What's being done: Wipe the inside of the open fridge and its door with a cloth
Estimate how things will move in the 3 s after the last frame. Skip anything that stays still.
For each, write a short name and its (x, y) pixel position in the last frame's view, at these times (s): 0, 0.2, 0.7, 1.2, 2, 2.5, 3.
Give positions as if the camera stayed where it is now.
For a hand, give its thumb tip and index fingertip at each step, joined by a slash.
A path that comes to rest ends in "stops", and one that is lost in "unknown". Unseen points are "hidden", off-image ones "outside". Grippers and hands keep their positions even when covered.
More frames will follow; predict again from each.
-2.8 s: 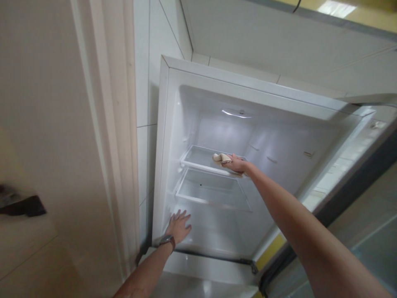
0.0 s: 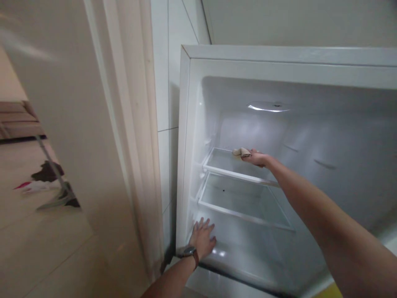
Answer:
beige patterned cloth: (243, 153) (240, 151) (238, 151) (231, 158) (220, 156) (218, 149) (218, 147)
right hand: (241, 158)/(243, 152) (239, 155)/(243, 152) (236, 155)/(240, 150) (228, 164)/(229, 156) (220, 162)/(221, 153) (215, 153)/(219, 147) (214, 150)/(219, 144)

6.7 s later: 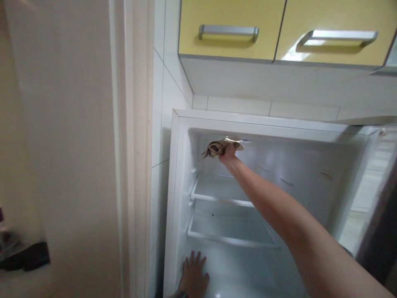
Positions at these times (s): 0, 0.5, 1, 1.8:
beige patterned cloth: hidden (230, 154) (247, 155) (285, 157)

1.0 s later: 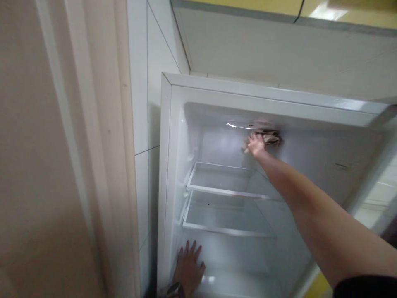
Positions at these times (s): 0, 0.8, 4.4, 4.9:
beige patterned cloth: (249, 143) (292, 147) hidden hidden
left hand: (202, 264)/(201, 247) (202, 263)/(202, 246) (204, 264)/(203, 250) (196, 276)/(202, 265)

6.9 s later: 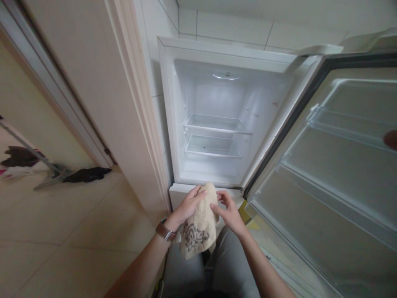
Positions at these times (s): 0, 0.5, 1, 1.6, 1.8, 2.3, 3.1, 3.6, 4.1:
beige patterned cloth: (200, 222) (203, 223) (203, 223) (200, 227) (204, 225) (219, 228) (207, 198) (210, 230) (212, 221)
left hand: (207, 192)/(207, 188) (207, 198)/(206, 197) (206, 196)/(209, 198) (195, 189)/(204, 200) (196, 195)/(201, 197) (204, 219)/(206, 213) (210, 201)/(212, 200) (203, 204)/(208, 200) (206, 216)/(200, 199)
right hand: (213, 204)/(215, 196) (209, 207)/(208, 207) (213, 202)/(206, 200) (213, 219)/(208, 214) (212, 213)/(209, 211) (228, 211)/(228, 213) (208, 215)/(203, 204) (218, 218)/(215, 209) (222, 210)/(222, 206)

